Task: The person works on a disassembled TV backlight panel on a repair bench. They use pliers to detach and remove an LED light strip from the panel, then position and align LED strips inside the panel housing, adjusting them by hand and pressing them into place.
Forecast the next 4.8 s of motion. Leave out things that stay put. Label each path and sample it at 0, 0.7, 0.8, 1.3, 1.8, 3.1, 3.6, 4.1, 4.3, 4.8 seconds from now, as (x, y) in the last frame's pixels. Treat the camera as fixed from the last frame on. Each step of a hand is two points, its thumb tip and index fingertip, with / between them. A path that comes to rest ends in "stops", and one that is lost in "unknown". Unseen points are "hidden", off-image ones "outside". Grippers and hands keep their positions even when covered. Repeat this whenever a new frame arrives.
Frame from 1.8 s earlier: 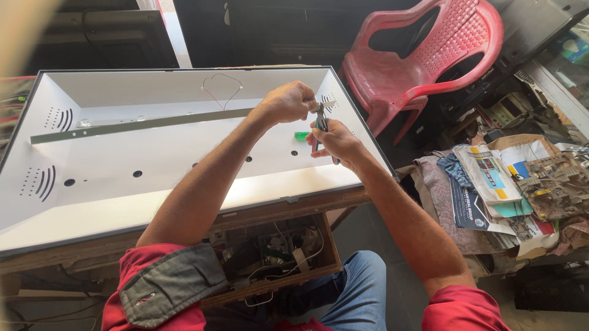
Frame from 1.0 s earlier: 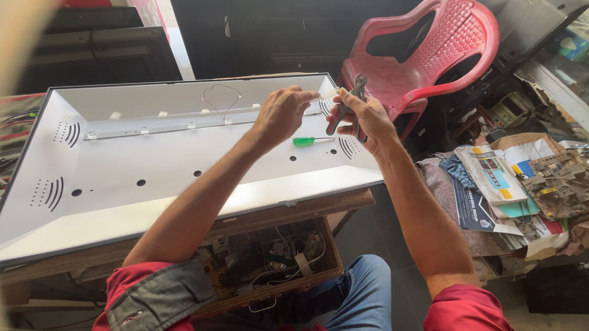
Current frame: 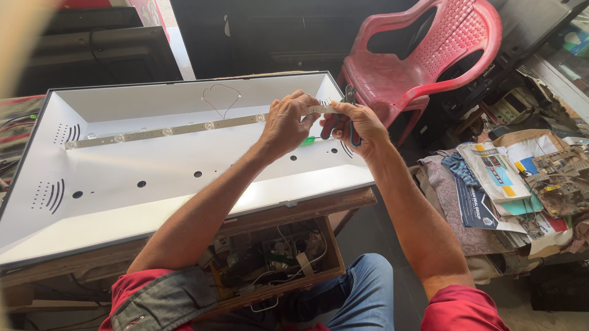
long LED backlight strip: (204, 127) (204, 123) (204, 122) (202, 121) (192, 125) (181, 110) (197, 119) (208, 121) stops
green-handled pliers: (347, 112) (342, 126) (333, 132) (326, 135) (326, 125) (330, 134) (346, 121) (353, 99) (356, 103) (335, 131)
left hand: (317, 116)/(318, 109) (316, 107)/(317, 97) (316, 106)/(316, 98) (317, 104)/(320, 90) (318, 108)/(320, 96) (312, 119)/(319, 110) (312, 114)/(317, 105) (323, 118)/(325, 112) (321, 114)/(322, 107) (321, 112)/(322, 104)
right hand: (336, 102)/(330, 107) (332, 134)/(328, 123) (325, 140)/(322, 130) (317, 148)/(313, 135) (326, 144)/(314, 132) (324, 145)/(319, 140) (336, 125)/(332, 129) (337, 111)/(338, 111) (341, 110)/(339, 106) (330, 141)/(325, 140)

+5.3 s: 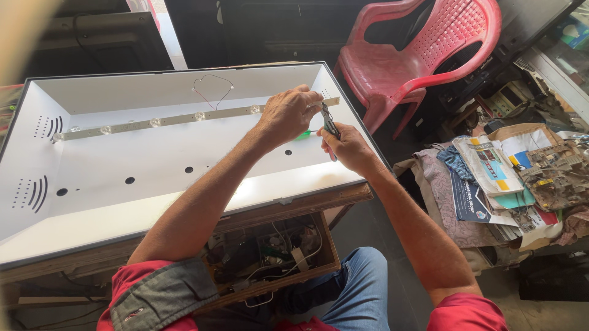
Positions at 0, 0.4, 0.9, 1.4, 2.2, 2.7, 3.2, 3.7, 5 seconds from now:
long LED backlight strip: (201, 116) (186, 113) (171, 115) (189, 112) (211, 120) (206, 122) (185, 162) stops
long LED backlight strip: (189, 121) (189, 121) (189, 121) (189, 121) (189, 121) (189, 121) (189, 121) (206, 117) (197, 120)
green-handled pliers: (329, 124) (328, 124) (323, 129) (336, 113) (345, 102) (359, 102) (356, 125) (350, 118) (325, 117)
left hand: (318, 108)/(321, 101) (316, 108)/(319, 100) (302, 112)/(306, 108) (311, 108)/(301, 118) (317, 105)/(313, 118) (300, 120)/(303, 117) (300, 122)/(289, 122) (307, 95)/(303, 93) (315, 101)/(315, 93)
right hand: (323, 132)/(318, 136) (322, 130)/(320, 140) (316, 133)/(315, 141) (324, 116)/(321, 125) (327, 110)/(322, 111) (346, 111)/(342, 107) (351, 122)/(346, 120) (347, 137)/(342, 118) (324, 135)/(315, 126)

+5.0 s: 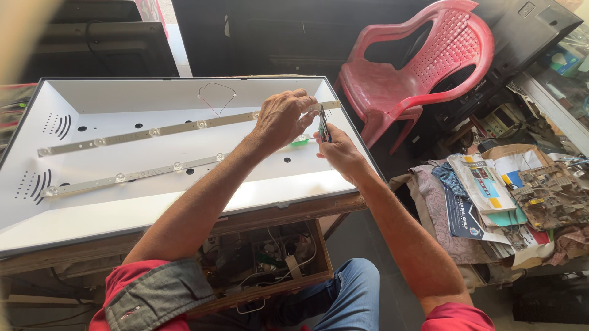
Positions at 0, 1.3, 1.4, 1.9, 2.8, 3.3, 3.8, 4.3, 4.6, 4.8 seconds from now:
long LED backlight strip: (198, 125) (191, 122) (191, 121) (192, 119) (187, 121) (187, 122) (185, 125) stops
left hand: (315, 112)/(315, 104) (313, 112)/(313, 106) (313, 112)/(312, 106) (313, 114)/(315, 108) (315, 120)/(314, 116) (308, 114)/(308, 110) stops
right hand: (323, 146)/(314, 137) (315, 135)/(311, 134) (314, 134)/(311, 135) (315, 135)/(312, 133) (311, 134)/(311, 145) (307, 138)/(307, 139) (316, 149)/(307, 140) (315, 149)/(306, 142) (309, 141)/(307, 142) (309, 139)/(307, 138)

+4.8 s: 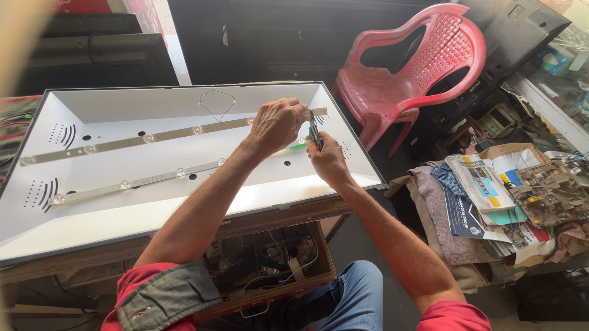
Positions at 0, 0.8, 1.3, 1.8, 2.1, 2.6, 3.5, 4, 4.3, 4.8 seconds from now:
long LED backlight strip: (187, 131) (183, 130) (185, 126) (208, 125) (210, 127) (228, 124) (235, 116) (240, 116) (233, 125) (197, 168)
green-handled pliers: (314, 132) (310, 130) (322, 114) (323, 102) (332, 102) (338, 107) (327, 102) (332, 105) (356, 114) (327, 149)
left hand: (307, 118)/(303, 113) (303, 115)/(301, 110) (297, 119)/(298, 115) (308, 121)/(309, 114) (309, 114)/(310, 106) (306, 94)/(316, 92) (312, 81)/(314, 88) (319, 90)/(317, 90) (319, 116)/(310, 116) (297, 170)/(311, 158)
right hand: (308, 142)/(306, 141) (300, 135)/(303, 144) (313, 118)/(309, 124) (312, 110)/(313, 118) (320, 104)/(319, 113) (336, 117)/(343, 90) (319, 105)/(335, 99) (321, 111)/(318, 110) (346, 122)/(347, 127) (325, 160)/(334, 156)

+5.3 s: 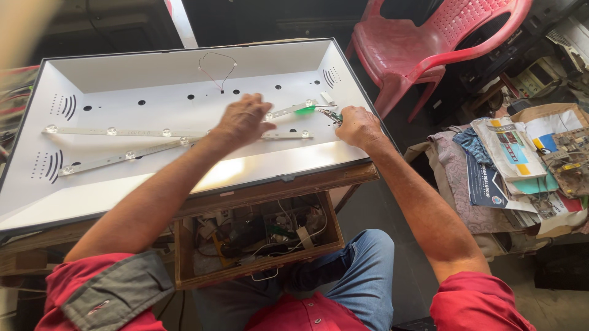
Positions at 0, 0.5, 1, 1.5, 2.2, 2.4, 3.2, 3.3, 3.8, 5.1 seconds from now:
long LED backlight strip: (184, 143) (185, 134) (194, 136) stops
green-handled pliers: (335, 117) (337, 123) (332, 79) (322, 83) (321, 85) (324, 82) (245, 252) (238, 249) (222, 222) hidden
green-handled screwdriver: (310, 109) (310, 109) (310, 109) (308, 100) (311, 96) (313, 96) (307, 96) stops
left hand: (275, 127)/(269, 110) (240, 122)/(236, 121) (240, 126)/(242, 125) (266, 260)/(266, 250) (268, 272)/(262, 254) (270, 273)/(262, 254) (239, 240)/(260, 241) (229, 242)/(245, 245) (195, 238)/(201, 237) (180, 239)/(177, 230)
right hand: (340, 129)/(345, 123) (342, 134)/(345, 123) (332, 88)/(335, 81) (326, 92)/(326, 88) (330, 95)/(333, 88) (329, 92)/(335, 89) (252, 258)/(239, 244) (241, 254)/(232, 238) (223, 228)/(219, 213) (198, 249)/(195, 234)

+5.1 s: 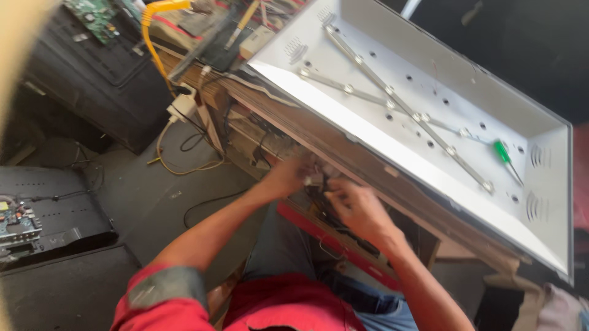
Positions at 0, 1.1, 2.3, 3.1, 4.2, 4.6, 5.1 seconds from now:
long LED backlight strip: (408, 109) (408, 109) (396, 102) (413, 90) (412, 92) (414, 92) (418, 95)
left hand: (308, 174)/(311, 166) (250, 31)/(253, 36) (327, 54)/(347, 39) (339, 50)/(342, 49) (327, 40)/(331, 39) (330, 46)/(333, 43) (325, 30)/(338, 35)
right hand: (327, 195)/(329, 182) (388, 175)/(402, 140) (449, 163)/(450, 156) (495, 133)/(492, 129) (526, 158)/(517, 151) (520, 158)/(513, 150) (521, 157)/(515, 152)

